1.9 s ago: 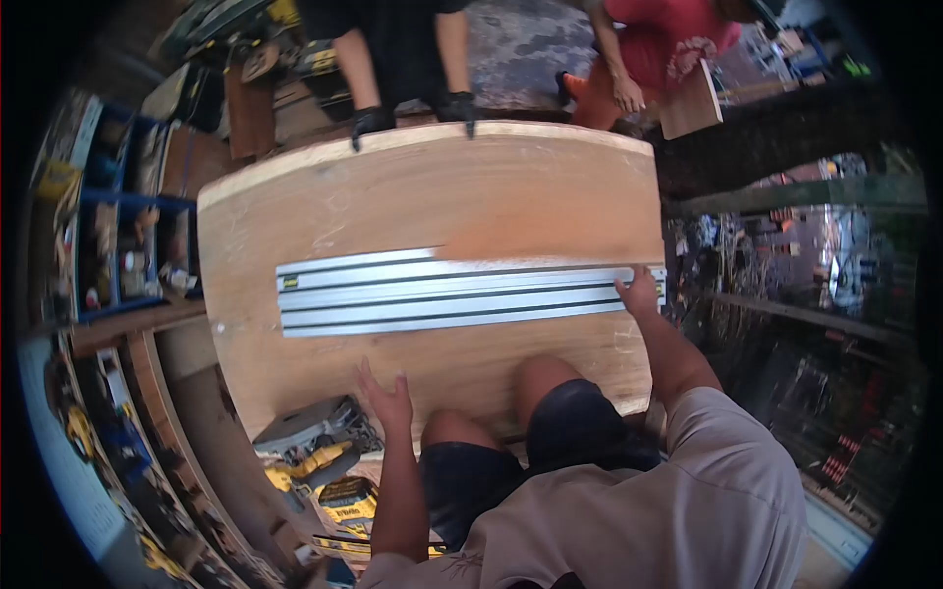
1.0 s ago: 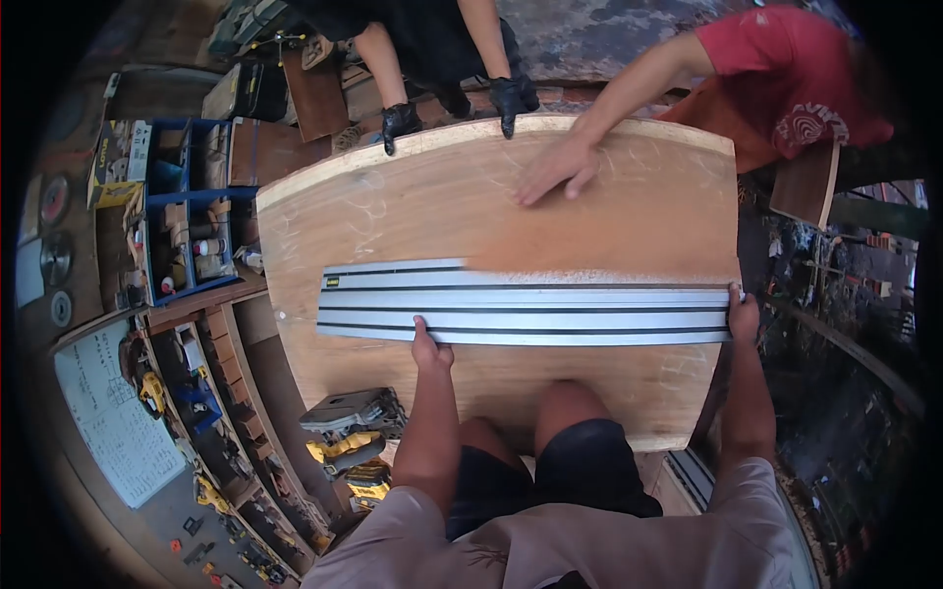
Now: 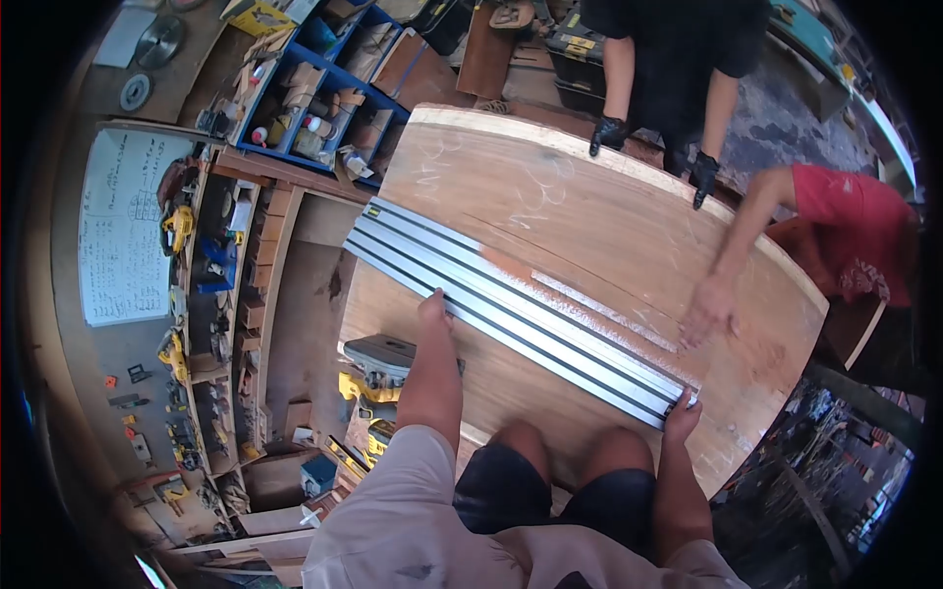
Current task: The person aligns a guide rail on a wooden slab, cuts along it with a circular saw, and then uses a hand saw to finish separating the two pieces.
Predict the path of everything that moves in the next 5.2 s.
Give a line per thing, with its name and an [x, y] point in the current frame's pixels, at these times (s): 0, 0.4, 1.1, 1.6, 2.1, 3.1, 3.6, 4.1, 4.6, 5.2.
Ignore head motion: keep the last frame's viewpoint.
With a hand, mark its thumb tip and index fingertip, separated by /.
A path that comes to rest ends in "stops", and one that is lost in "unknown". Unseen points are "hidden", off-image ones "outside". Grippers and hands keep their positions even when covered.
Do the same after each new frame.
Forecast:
silver guide rail with black stripes: [508, 306] [495, 284] [530, 293] [552, 300] [552, 300] [552, 300] [547, 301] [499, 280] [490, 271] [484, 270]
left hand: [438, 289]/[439, 292] [442, 273]/[424, 280] [449, 259]/[423, 259] [452, 257]/[424, 258] [453, 257]/[425, 257] [452, 257]/[425, 258] [452, 259]/[425, 258] [450, 261]/[423, 259] [368, 235]/[364, 237] [367, 233]/[362, 238]
right hand: [687, 388]/[685, 401] [670, 368]/[671, 378] [679, 352]/[682, 360] [682, 349]/[685, 361] [683, 345]/[685, 358] [684, 346]/[684, 358] [685, 348]/[685, 361] [688, 347]/[693, 360] stops

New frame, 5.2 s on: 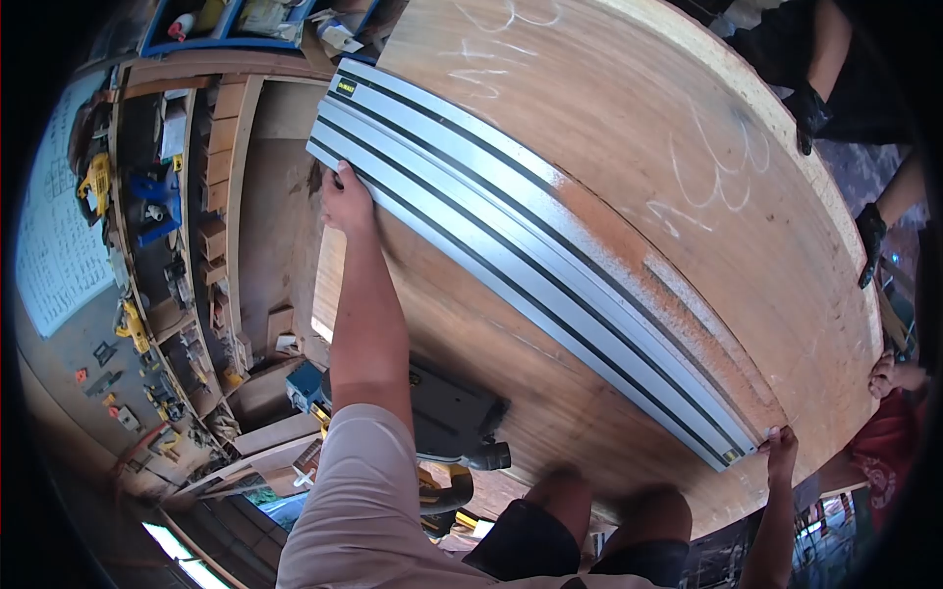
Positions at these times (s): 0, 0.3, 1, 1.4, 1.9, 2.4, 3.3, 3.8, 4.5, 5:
silver guide rail with black stripes: [567, 272] [571, 273] [569, 275] [570, 271] [570, 271] [564, 272] [576, 285] [562, 273] [569, 251] [569, 251]
left hand: [343, 164]/[336, 167] [343, 165]/[338, 169] [345, 162]/[337, 168] [344, 164]/[338, 168] [345, 163]/[338, 166] [347, 161]/[334, 168] [388, 189]/[342, 161] [562, 301]/[484, 223] [562, 303]/[479, 225] unknown
right hand: [774, 425]/[770, 438] [774, 425]/[771, 438] [773, 426]/[770, 437] [773, 425]/[770, 438] [773, 426]/[770, 438] [773, 427]/[770, 437] [770, 425]/[767, 439] [766, 422]/[763, 437] [615, 207]/[600, 158] [522, 174]/[507, 127]

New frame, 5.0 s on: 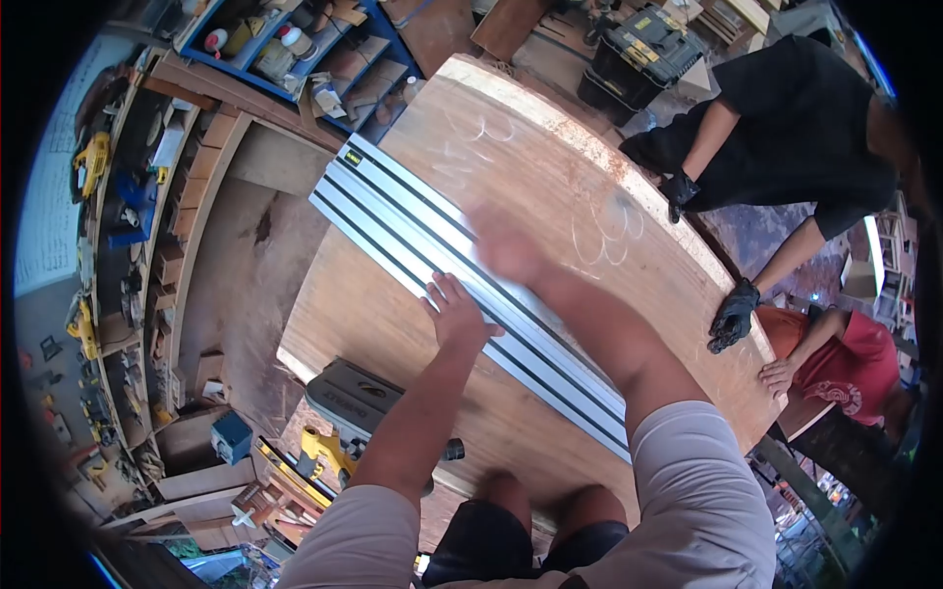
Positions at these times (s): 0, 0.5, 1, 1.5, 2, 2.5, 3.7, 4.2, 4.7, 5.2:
yellow and black circular saw: [348, 430] [348, 430] [348, 430] [348, 430] [348, 430] [348, 430] [382, 488] [570, 441] [583, 417] [588, 412]
right hand: [478, 242]/[470, 211] [558, 297]/[567, 264] [587, 371]/[586, 341] [632, 435]/[645, 410] [632, 432]/[657, 413] [576, 417]/[603, 376] [414, 526]/[410, 496] [604, 497]/[603, 479] [624, 463]/[625, 449] [629, 466]/[625, 446]

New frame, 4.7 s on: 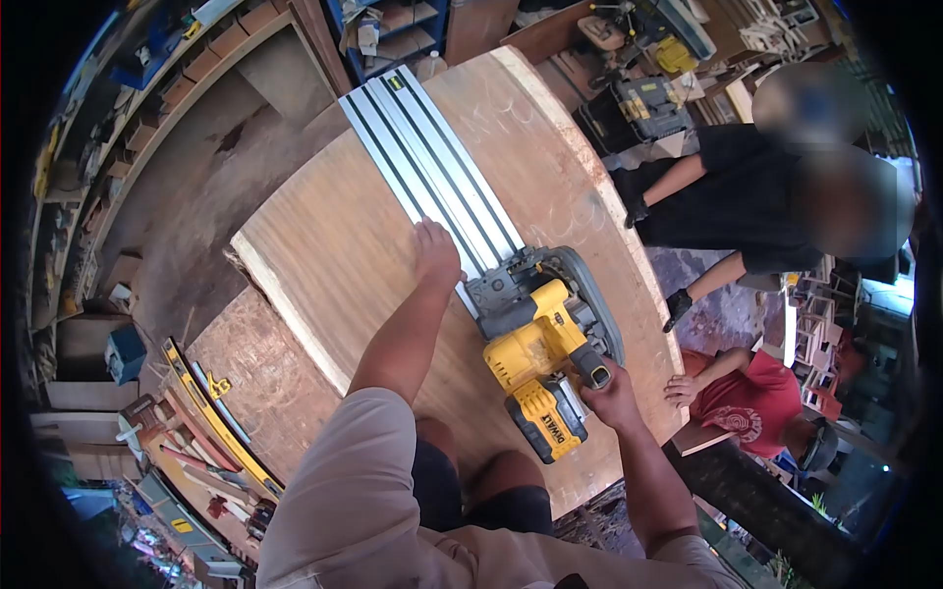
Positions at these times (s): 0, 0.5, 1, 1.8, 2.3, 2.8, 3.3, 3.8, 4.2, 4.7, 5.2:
yellow and black circular saw: [545, 342] [546, 343] [542, 340] [529, 328] [528, 324] [487, 270] [480, 258] stops
left hand: [463, 277]/[436, 226] [463, 277]/[438, 223] [463, 275]/[437, 225] [462, 276]/[435, 223] [454, 265]/[436, 222] [394, 204]/[390, 166] [387, 196]/[384, 162] [380, 199]/[387, 168] [395, 219]/[405, 190] [403, 233]/[412, 204] [374, 287]/[332, 227]
right hand: [579, 386]/[581, 373] [581, 393]/[579, 373] [579, 394]/[578, 364] [577, 359]/[559, 345] [571, 349]/[556, 337] [503, 279]/[504, 282] [505, 272]/[505, 271] stops

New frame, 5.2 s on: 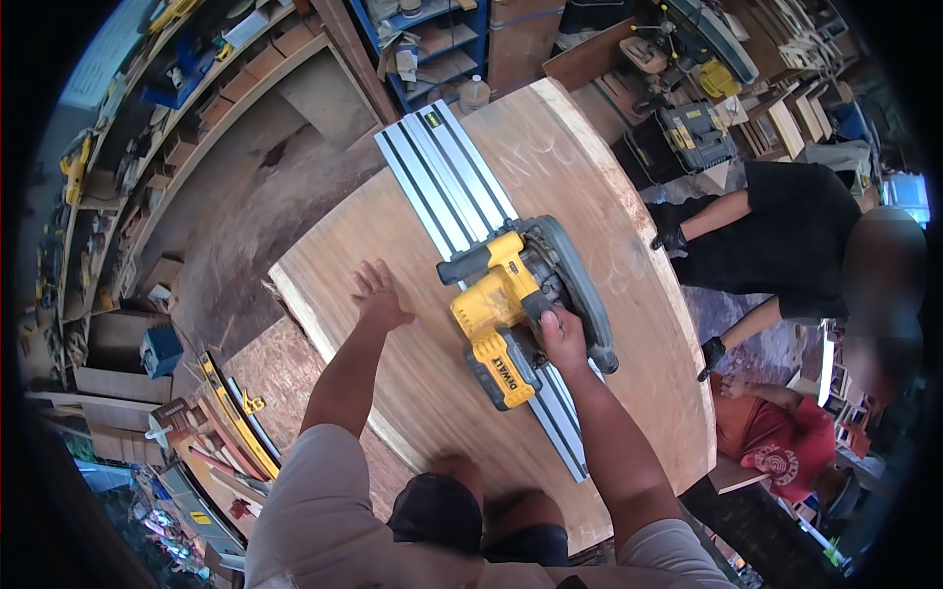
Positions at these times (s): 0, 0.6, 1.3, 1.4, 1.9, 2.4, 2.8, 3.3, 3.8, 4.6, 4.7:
right hand: [540, 314]/[539, 313] [537, 310]/[535, 311] [537, 311]/[535, 307] [536, 311]/[536, 307] [535, 308]/[534, 307] [535, 305]/[532, 306] [534, 302]/[531, 299] [532, 296]/[528, 297] [531, 294]/[527, 294] [529, 284]/[525, 284] [528, 284]/[526, 282]

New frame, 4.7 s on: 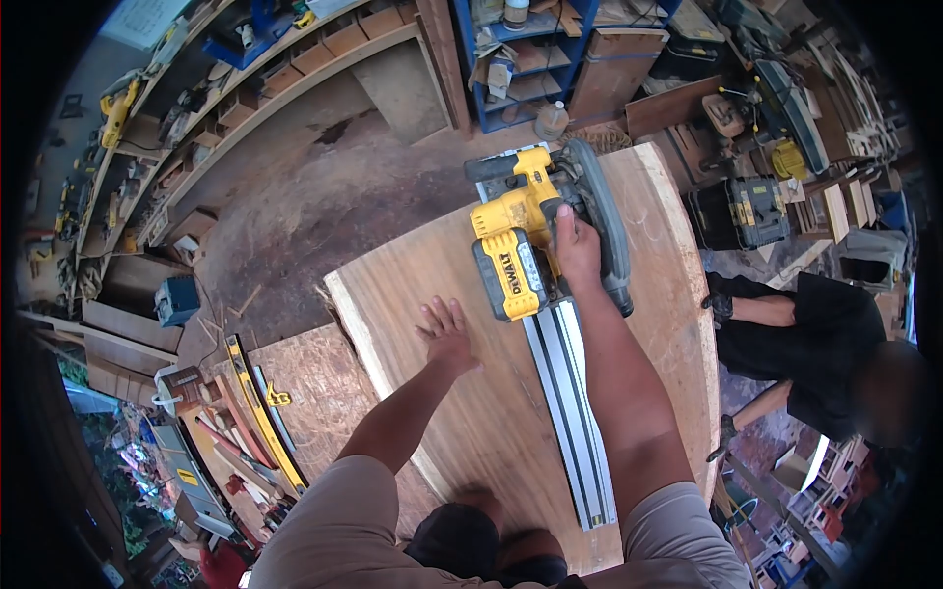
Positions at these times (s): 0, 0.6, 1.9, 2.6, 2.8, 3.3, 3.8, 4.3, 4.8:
yellow and black circular saw: [539, 216] [539, 213] [532, 210] [551, 312] [539, 400] [422, 458] [326, 466] [343, 448] [349, 449]
right hand: [558, 209]/[558, 224] [557, 201]/[557, 215] [549, 223]/[547, 215] [587, 368]/[589, 348] [565, 460]/[569, 442] [452, 503]/[450, 486] [346, 495]/[346, 470] [390, 452]/[401, 430] [472, 462]/[481, 425]

